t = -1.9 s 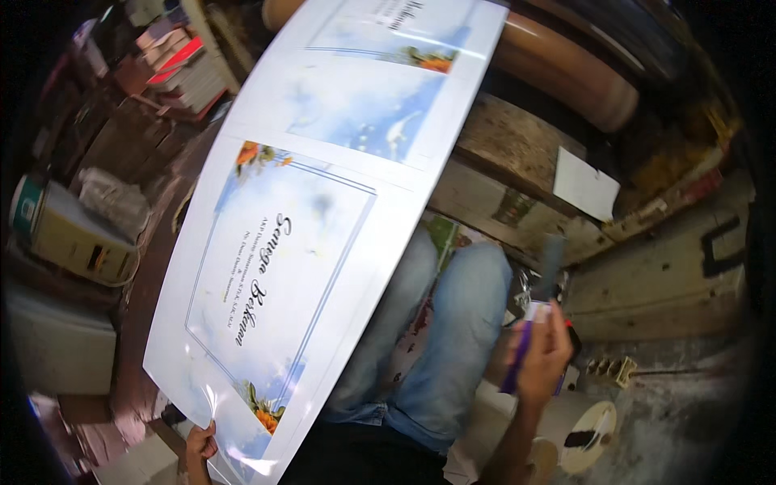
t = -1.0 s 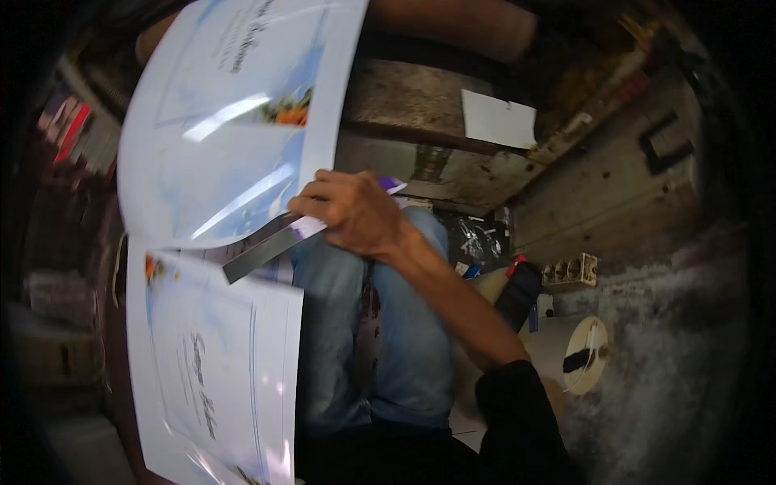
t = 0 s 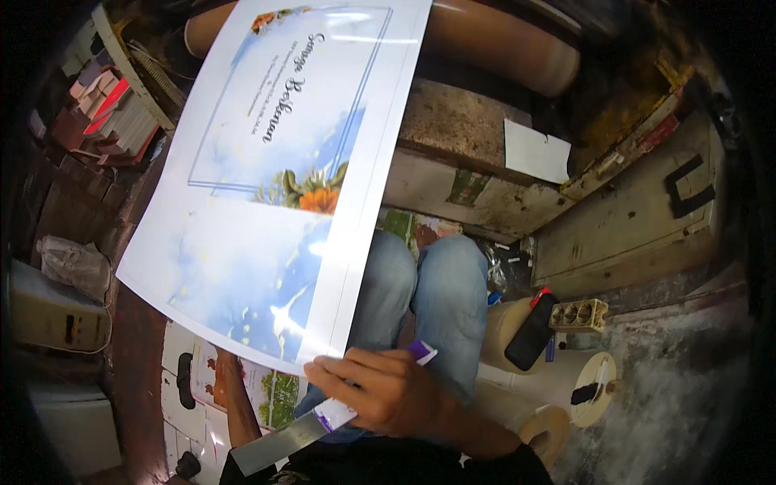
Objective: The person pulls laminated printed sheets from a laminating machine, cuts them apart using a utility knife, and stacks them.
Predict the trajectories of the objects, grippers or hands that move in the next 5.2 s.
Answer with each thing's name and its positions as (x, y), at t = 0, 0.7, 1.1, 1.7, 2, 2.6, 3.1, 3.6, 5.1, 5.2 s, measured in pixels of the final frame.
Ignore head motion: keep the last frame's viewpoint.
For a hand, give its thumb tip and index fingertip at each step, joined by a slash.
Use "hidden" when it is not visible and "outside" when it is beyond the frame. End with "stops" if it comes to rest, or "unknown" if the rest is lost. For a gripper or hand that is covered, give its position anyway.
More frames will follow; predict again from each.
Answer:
purple-handled utility knife: (336, 412) (465, 55) (453, 44) (394, 84) (384, 102) (397, 171) (380, 234) hidden (428, 3) (427, 7)
laminated blue floral sheet: (285, 164) (299, 197) (300, 213) (263, 284) (270, 270) (271, 259) (254, 285) (254, 285) hidden hidden
laminated blue floral sheet: hidden outside (350, 1) (340, 32) (316, 50) (282, 81) (214, 124) (167, 194) (284, 100) (282, 108)
left hand: (274, 356)/(276, 345) (299, 367)/(290, 354) (294, 390)/(280, 372) (262, 390)/(261, 388) (271, 352)/(268, 351) (302, 344)/(247, 333) (138, 191)/(143, 174) (112, 247)/(110, 225) (269, 301)/(256, 295) (270, 308)/(256, 301)
right hand: (336, 399)/(317, 364) (463, 46)/(457, 46) (448, 55)/(444, 37) (403, 93)/(395, 85) (389, 110)/(382, 100) (389, 177)/(370, 157) (370, 233)/(346, 227) (353, 318)/(333, 312) (400, 0)/(401, 11) (395, 4)/(398, 14)

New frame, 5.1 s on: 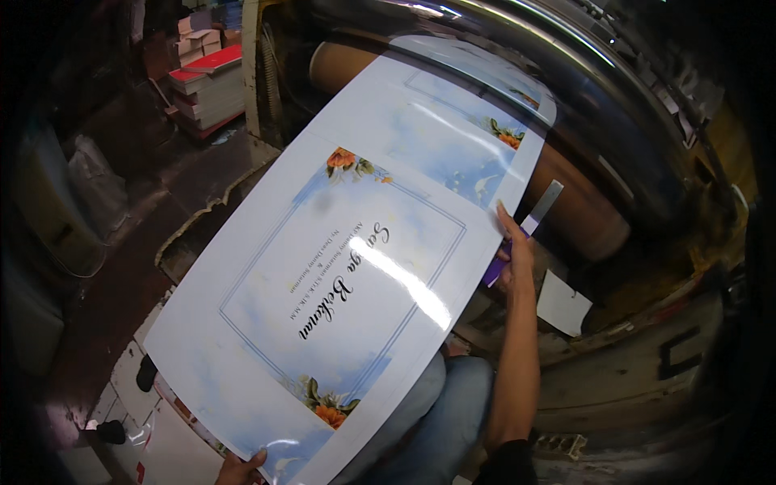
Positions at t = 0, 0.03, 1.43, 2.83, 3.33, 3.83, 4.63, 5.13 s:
purple-handled utility knife: (525, 230) (520, 237) (393, 414) outside outside (516, 389) (500, 334) (452, 340)
laminated blue floral sheet: (325, 309) (320, 317) (252, 359) hidden hidden hidden hidden hidden
laminated blue floral sheet: (449, 121) (444, 131) (347, 351) (333, 323) (301, 339) (301, 360) (305, 377) (264, 397)
laminated blue floral sheet: hidden hidden hidden hidden (491, 207) (460, 206) (466, 207) (421, 253)
left hand: (263, 457)/(251, 432) (263, 461)/(250, 435) (237, 408)/(219, 402) (255, 443)/(249, 422) (234, 466)/(232, 446) (235, 473)/(227, 452) outside/(229, 469) (206, 477)/(198, 462)
right hand: (497, 216)/(493, 219) (490, 220)/(488, 222) (342, 426)/(350, 421) outside (551, 484)/(541, 481) (524, 382)/(515, 372) (512, 317)/(513, 298) (459, 359)/(449, 343)

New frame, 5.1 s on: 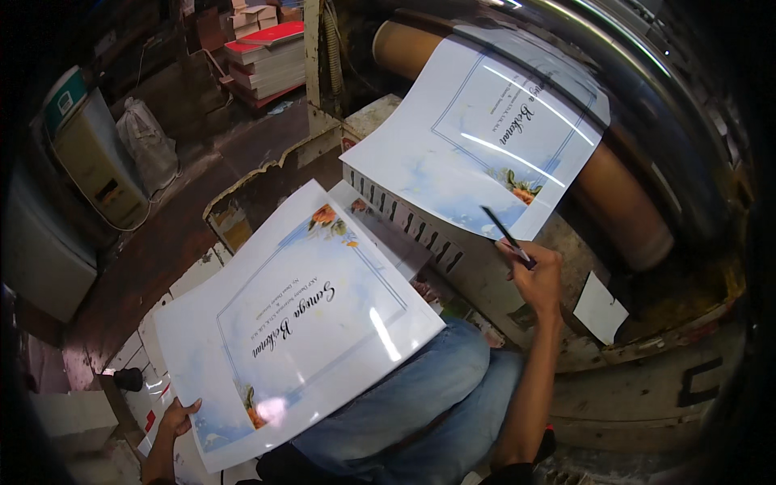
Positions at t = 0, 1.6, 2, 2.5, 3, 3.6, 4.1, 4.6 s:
purple-handled utility knife: (509, 238) (505, 364) (649, 126) (648, 122) (611, 104) (452, 283) (425, 299) (398, 338)
laminated blue floral sheet: (291, 330) (251, 231) hidden hidden hidden hidden hidden hidden
laminated blue floral sheet: (479, 139) (501, 133) (493, 135) (502, 142) (424, 194) (294, 305) (298, 300) (267, 311)
laminated blue floral sheet: hidden hidden (582, 21) (573, 32) (556, 34) (426, 192) (400, 206) (393, 203)
left hand: (200, 405)/(198, 388) (332, 297)/(348, 275) (358, 260)/(338, 245) (382, 248)/(354, 239) (288, 324)/(271, 304) (243, 350)/(238, 341) (287, 378)/(253, 347) (305, 333)/(325, 312)
right hand: (517, 263)/(507, 242) (528, 360)/(495, 338) (654, 127)/(641, 126) (637, 124)/(639, 115) (618, 125)/(608, 105) (460, 295)/(453, 278) (417, 312)/(419, 306) (392, 355)/(404, 351)

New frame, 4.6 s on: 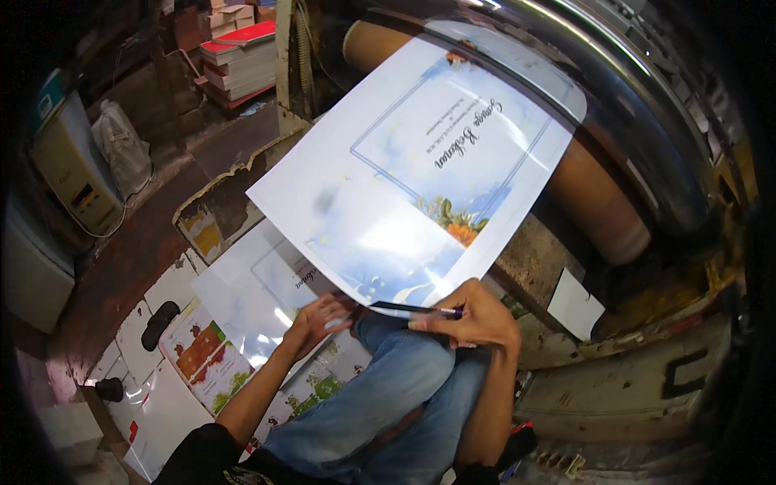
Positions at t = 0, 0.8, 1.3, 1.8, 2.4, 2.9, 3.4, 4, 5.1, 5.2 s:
purple-handled utility knife: (422, 310) (429, 375) (370, 425) (530, 208) (503, 197) (474, 224) (446, 238) (386, 246) (547, 441) (565, 417)
laminated blue floral sheet: (418, 176) (320, 175) (316, 216) (334, 237) (312, 271) (272, 299) (284, 271) (269, 284) hidden hidden
laminated blue floral sheet: hidden hidden (419, 28) (466, 65) (455, 89) (446, 112) (427, 114) (435, 122) (390, 174) (383, 173)
left hand: (313, 314)/(331, 294) (188, 192)/(197, 186) (244, 334)/(246, 315) (225, 373)/(222, 352) (205, 387)/(205, 374) (178, 374)/(180, 371) (234, 332)/(233, 331) (279, 361)/(240, 315) (251, 264)/(259, 267) (244, 272)/(252, 273)
right hand: (418, 328)/(426, 325) (411, 387)/(395, 381) (354, 437)/(341, 427) (533, 193)/(529, 193) (508, 193)/(502, 165) (486, 231)/(473, 212) (469, 253)/(454, 220) (415, 257)/(401, 241) (536, 423)/(553, 422) (552, 405)/(567, 406)

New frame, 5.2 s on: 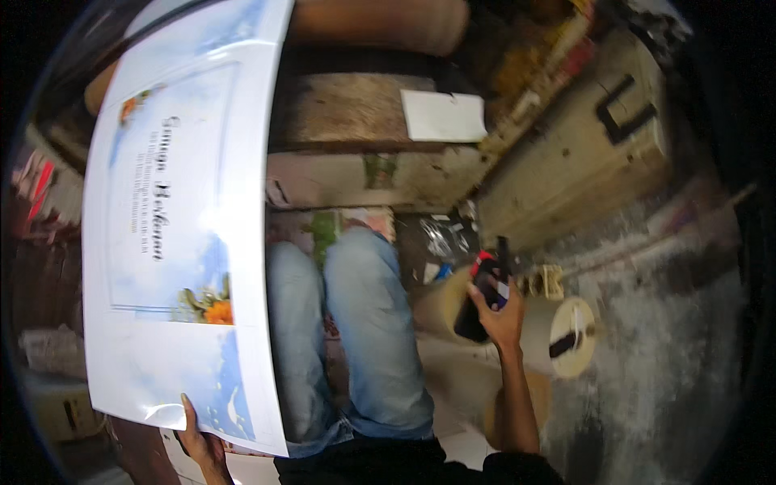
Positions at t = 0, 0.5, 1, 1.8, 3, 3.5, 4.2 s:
purple-handled utility knife: (502, 286) (348, 91) (333, 89) (313, 168) (327, 5) outside outside
laminated blue floral sheet: (182, 236) (213, 263) (224, 274) (210, 337) (147, 295) (147, 295) hidden
laminated blue floral sheet: (218, 24) (226, 38) (208, 24) (144, 67) outside outside (192, 93)
left hand: (187, 400)/(192, 389) (227, 417)/(220, 405) (242, 429)/(232, 417) (230, 424)/(219, 419) (192, 121)/(179, 137) (193, 71)/(176, 108) (221, 357)/(207, 348)
right hand: (480, 286)/(499, 272) (345, 78)/(339, 77) (340, 78)/(329, 52) (322, 159)/(281, 147) outside/(329, 3) outside outside

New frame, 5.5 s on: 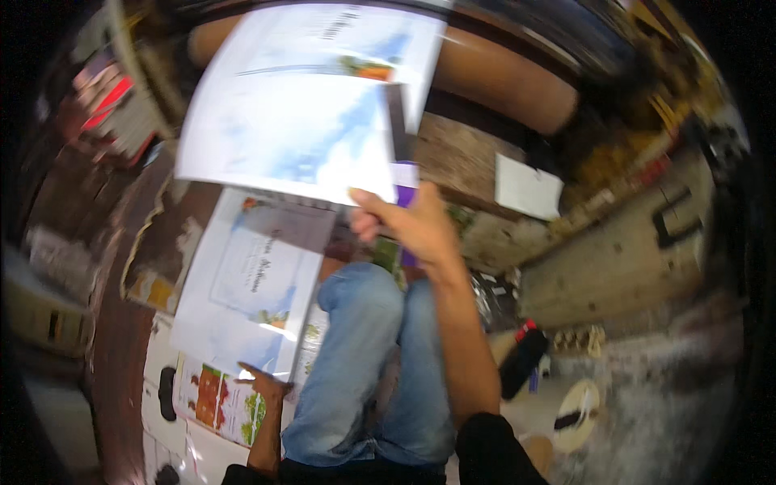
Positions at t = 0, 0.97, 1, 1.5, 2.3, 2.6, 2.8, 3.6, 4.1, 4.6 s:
purple-handled utility knife: (404, 176) (519, 351) (530, 341) (530, 380) (518, 392) (550, 318) (485, 212) (401, 164) (346, 203) (344, 278)
laminated blue floral sheet: (255, 281) (312, 357) (312, 357) hidden hidden hidden hidden hidden hidden hidden
laminated blue floral sheet: (309, 103) (334, 174) (335, 175) (316, 191) (274, 260) (261, 262) (264, 265) (254, 317) (233, 332) (241, 317)
laminated blue floral sheet: hidden hidden hidden hidden hidden (347, 70) (346, 56) (323, 69) (309, 102) (325, 143)
left hand: (290, 383)/(243, 364) (290, 272)/(284, 260) (292, 273)/(285, 261) (276, 314)/(266, 300) (245, 398)/(227, 381) (235, 410)/(227, 396) (240, 411)/(228, 396) (240, 449)/(225, 433) (213, 428)/(208, 423) (237, 348)/(237, 351)
right hand: (355, 195)/(359, 199) (506, 350)/(503, 347) (520, 353)/(518, 347) (527, 387)/(528, 374) (516, 394)/(513, 382) (549, 312)/(543, 308) (489, 206)/(484, 193) (411, 154)/(390, 141) (377, 207)/(354, 189) (360, 267)/(351, 252)

